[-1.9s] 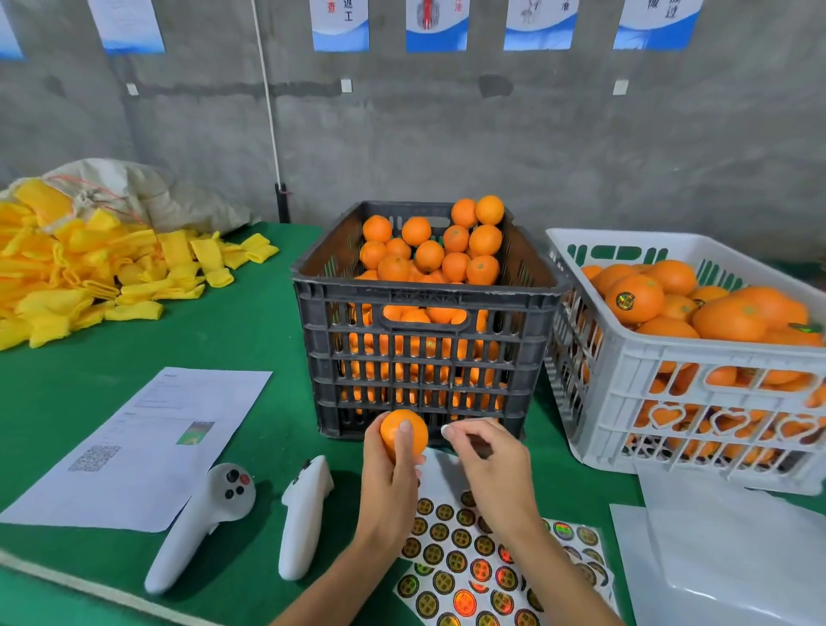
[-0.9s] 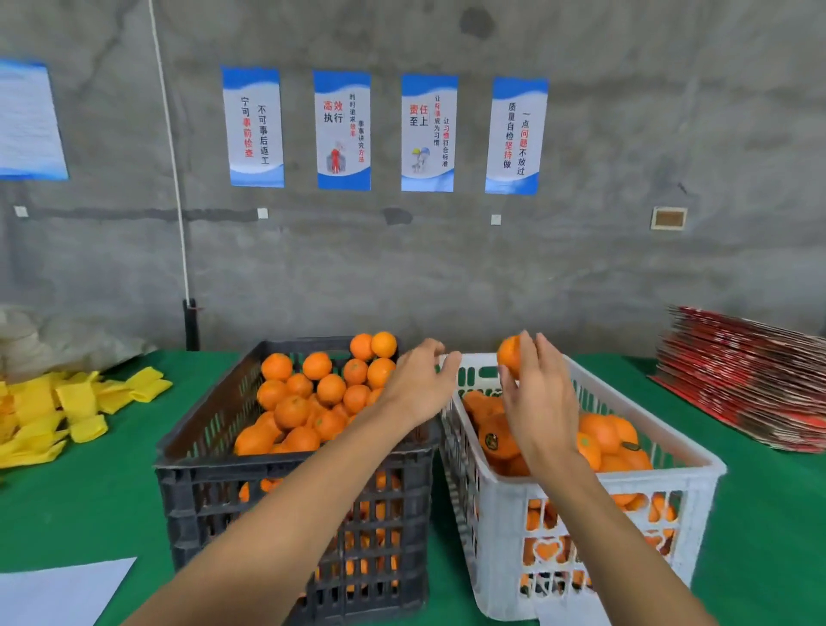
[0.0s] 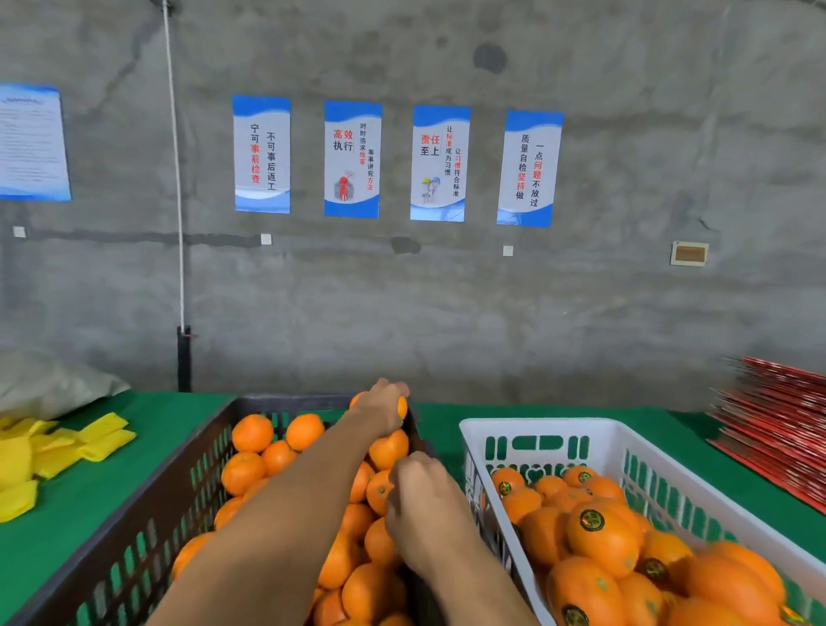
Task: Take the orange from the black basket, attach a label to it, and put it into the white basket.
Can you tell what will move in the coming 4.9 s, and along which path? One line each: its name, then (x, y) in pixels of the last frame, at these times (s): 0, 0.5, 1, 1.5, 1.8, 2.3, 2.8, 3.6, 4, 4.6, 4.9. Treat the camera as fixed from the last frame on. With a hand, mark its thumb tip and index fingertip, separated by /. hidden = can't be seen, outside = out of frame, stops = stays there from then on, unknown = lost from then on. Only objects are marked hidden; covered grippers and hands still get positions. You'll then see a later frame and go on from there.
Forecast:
orange: (370, 404) (341, 455) outside outside outside outside (505, 611) hidden hidden hidden hidden
orange: hidden hidden hidden hidden hidden hidden hidden hidden hidden (276, 606) outside
left hand: (395, 418)/(403, 391) (367, 463)/(354, 453) outside outside outside outside outside (287, 518)/(284, 472) (276, 519)/(293, 477) outside/(282, 525) outside
right hand: (402, 490)/(398, 487) (317, 522)/(377, 421) outside outside outside outside outside/(556, 587) (346, 480)/(355, 468) (345, 486)/(345, 480) outside/(324, 518) outside

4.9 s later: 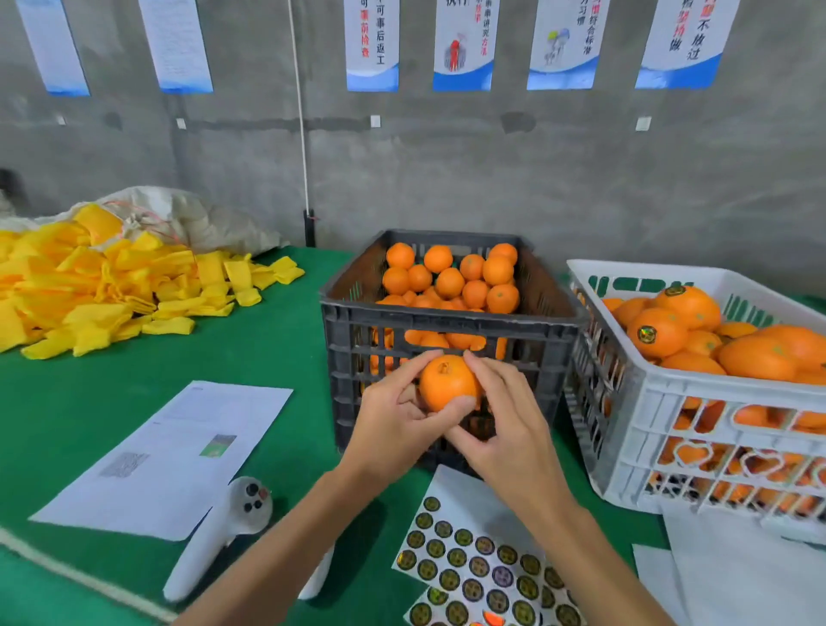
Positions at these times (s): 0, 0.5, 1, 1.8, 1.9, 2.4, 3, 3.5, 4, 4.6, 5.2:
orange: (449, 385) (403, 462) (406, 465) (405, 466) (409, 465) (469, 359) (678, 246) hidden hidden hidden hidden
orange: hidden hidden hidden hidden hidden hidden hidden (381, 324) (447, 236) (470, 421) (426, 459)
round label sticker: hidden hidden hidden (438, 492) (449, 465) hidden hidden hidden hidden hidden hidden
left hand: (466, 399)/(446, 355) (396, 448)/(393, 449) (398, 455)/(395, 449) (398, 454)/(394, 448) (404, 452)/(400, 445) (480, 352)/(446, 322) (482, 246)/(465, 234) (395, 319)/(384, 302) (467, 238)/(452, 219) (489, 429)/(471, 389) (424, 447)/(428, 446)
right hand: (442, 418)/(466, 357) (427, 520)/(428, 485) (430, 505)/(425, 497) (446, 487)/(445, 508) (458, 462)/(452, 474) (460, 404)/(502, 340) (660, 229)/(695, 198) (461, 261)/(469, 244) (446, 256)/(462, 209) (468, 449)/(486, 397) (453, 551)/(454, 512)

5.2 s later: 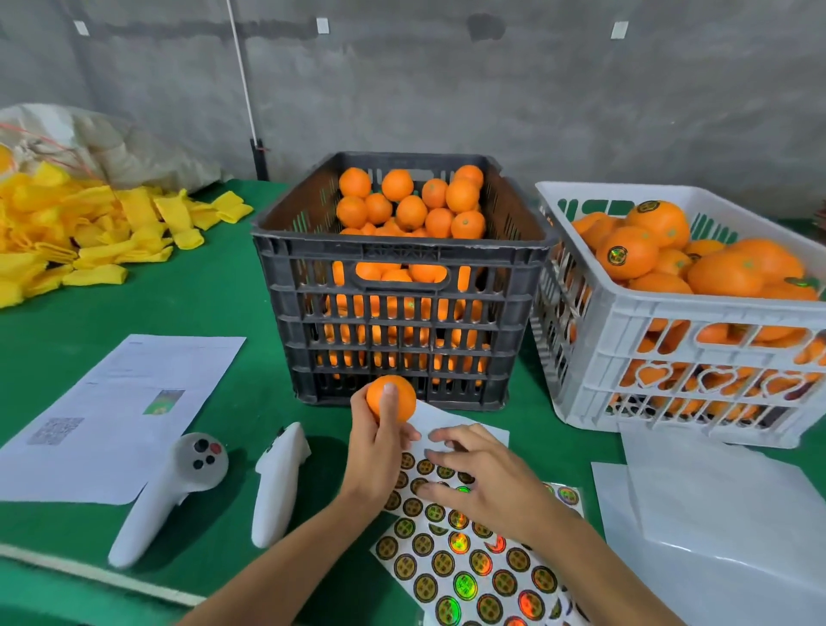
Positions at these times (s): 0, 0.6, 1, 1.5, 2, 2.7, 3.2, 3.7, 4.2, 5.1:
orange: (391, 399) (394, 398) (401, 399) (404, 395) (469, 259) (599, 213) (599, 213) (599, 213) (599, 213) hidden
orange: hidden hidden hidden hidden hidden hidden hidden (425, 269) (446, 120) (413, 413)
round label sticker: hidden hidden (425, 471) (454, 399) (548, 320) (725, 170) hidden hidden hidden hidden
left hand: (386, 388)/(392, 386) (385, 387)/(388, 383) (398, 391)/(399, 384) (399, 388)/(400, 378) (501, 222)/(478, 205) (451, 192)/(445, 187) unknown
right hand: (419, 485)/(421, 448) (423, 463)/(420, 471) (415, 476)/(421, 461) (462, 395)/(454, 406) (467, 305)/(510, 230) (534, 134)/(542, 116) (470, 185)/(460, 183) (473, 179)/(461, 182) (454, 160)/(481, 94) (438, 501)/(441, 447)

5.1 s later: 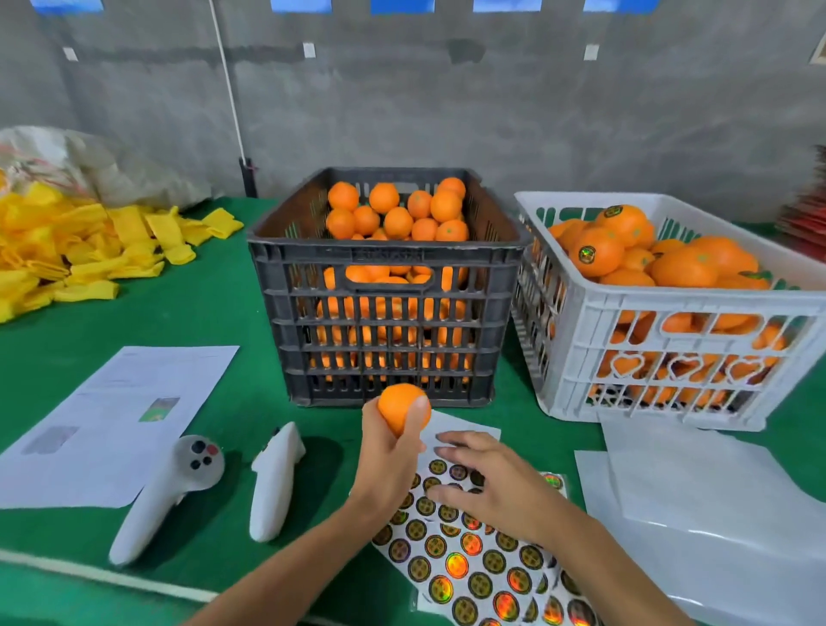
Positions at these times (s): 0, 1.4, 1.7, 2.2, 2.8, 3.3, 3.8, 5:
orange: (403, 408) (414, 369) (482, 274) (633, 168) hidden hidden hidden hidden
orange: hidden hidden hidden hidden hidden (405, 191) (417, 286) (381, 413)
sheet of round labels: (439, 472) (439, 472) (439, 472) (439, 472) (439, 472) (439, 472) (439, 472) (439, 443)
left hand: (420, 400)/(407, 402) (427, 358)/(420, 357) (493, 259)/(488, 250) (476, 156)/(462, 152) (361, 279)/(361, 257) (409, 213)/(416, 191) (428, 288)/(422, 252) (382, 409)/(377, 389)
right hand: (429, 490)/(432, 442) (445, 369)/(434, 343) (460, 306)/(517, 243) (607, 165)/(643, 124) (413, 219)/(423, 209) (417, 187)/(430, 159) (425, 317)/(433, 257) (408, 464)/(400, 460)

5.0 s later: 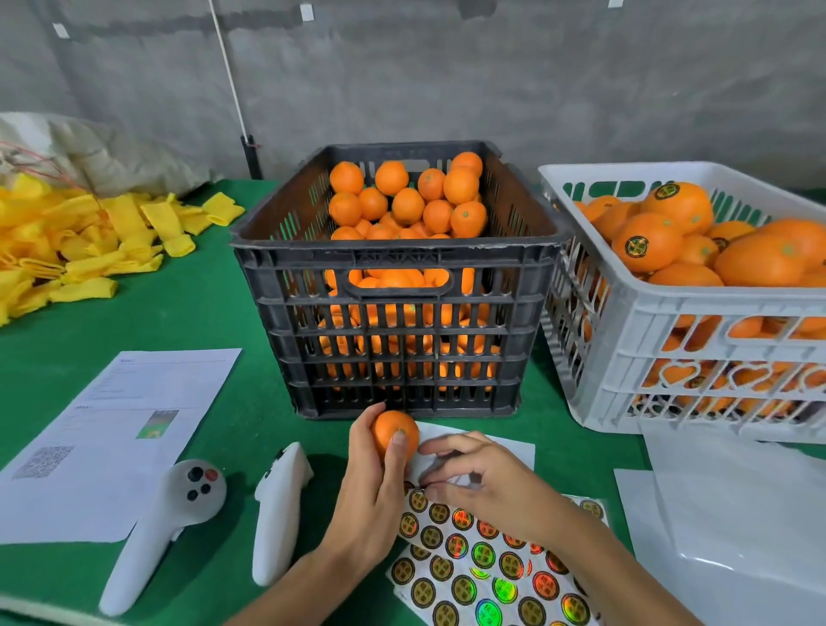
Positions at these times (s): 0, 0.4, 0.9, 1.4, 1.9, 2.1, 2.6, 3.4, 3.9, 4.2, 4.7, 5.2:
orange: (395, 435) (401, 442) (398, 451) (399, 450) (482, 321) (627, 172) hidden hidden hidden hidden hidden hidden
orange: hidden hidden hidden hidden hidden hidden hidden (380, 266) (431, 166) (437, 184) (369, 417) (385, 434)
sheet of round labels: (465, 484) (464, 495) (463, 509) (487, 525) (487, 525) (487, 525) (487, 525) (487, 525) (487, 525) (487, 525) (487, 525) (442, 533)
round label sticker: hidden (421, 487) (422, 492) (433, 436) hidden hidden hidden hidden hidden hidden hidden hidden
left hand: (397, 432)/(390, 405) (404, 436)/(399, 406) (399, 445)/(400, 415) (393, 442)/(401, 420) (485, 311)/(466, 267) (638, 168)/(601, 122) (397, 202)/(392, 190) (407, 249)/(374, 218) (459, 155)/(443, 140) (479, 185)/(472, 131) (376, 398)/(369, 408) (387, 416)/(380, 408)
right hand: (427, 490)/(418, 484) (424, 490)/(416, 489) (422, 490)/(418, 492) (446, 425)/(442, 440) (470, 373)/(513, 300) (614, 208)/(679, 150) (535, 133)/(538, 117) (444, 176)/(442, 182) (422, 181)/(450, 124) (433, 220)/(468, 117) (402, 474)/(405, 415) (420, 474)/(438, 441)

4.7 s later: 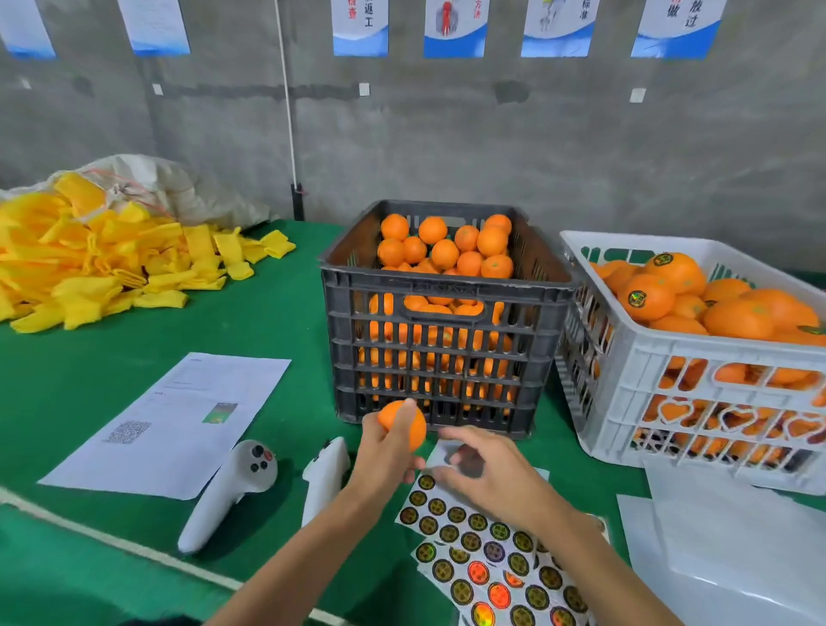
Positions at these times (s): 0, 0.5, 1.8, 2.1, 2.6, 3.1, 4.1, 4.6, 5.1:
orange: (401, 425) (414, 444) (423, 443) (421, 443) (430, 432) (540, 279) (600, 248) stops
orange: (492, 240) (492, 240) (492, 240) (492, 240) (492, 240) (492, 240) (497, 236) (494, 234) (503, 211)
sheet of round labels: (467, 501) (475, 518) (475, 521) (474, 517) (470, 526) stops
round label sticker: hidden hidden (445, 476) (454, 471) (454, 421) hidden hidden (592, 256) (592, 256)
left hand: (413, 402)/(404, 414) (421, 418)/(413, 416) (434, 425)/(423, 412) (429, 426)/(422, 415) (445, 413)/(436, 407) (575, 227)/(563, 245) (506, 241)/(506, 224) (501, 235)/(501, 220) (521, 216)/(509, 182)
right hand: (430, 468)/(435, 422) (443, 476)/(459, 454) (450, 467)/(454, 463) (454, 454)/(460, 474) (460, 414)/(453, 419) (541, 286)/(597, 229) (509, 228)/(506, 223) (511, 235)/(512, 220) (512, 233)/(525, 177)

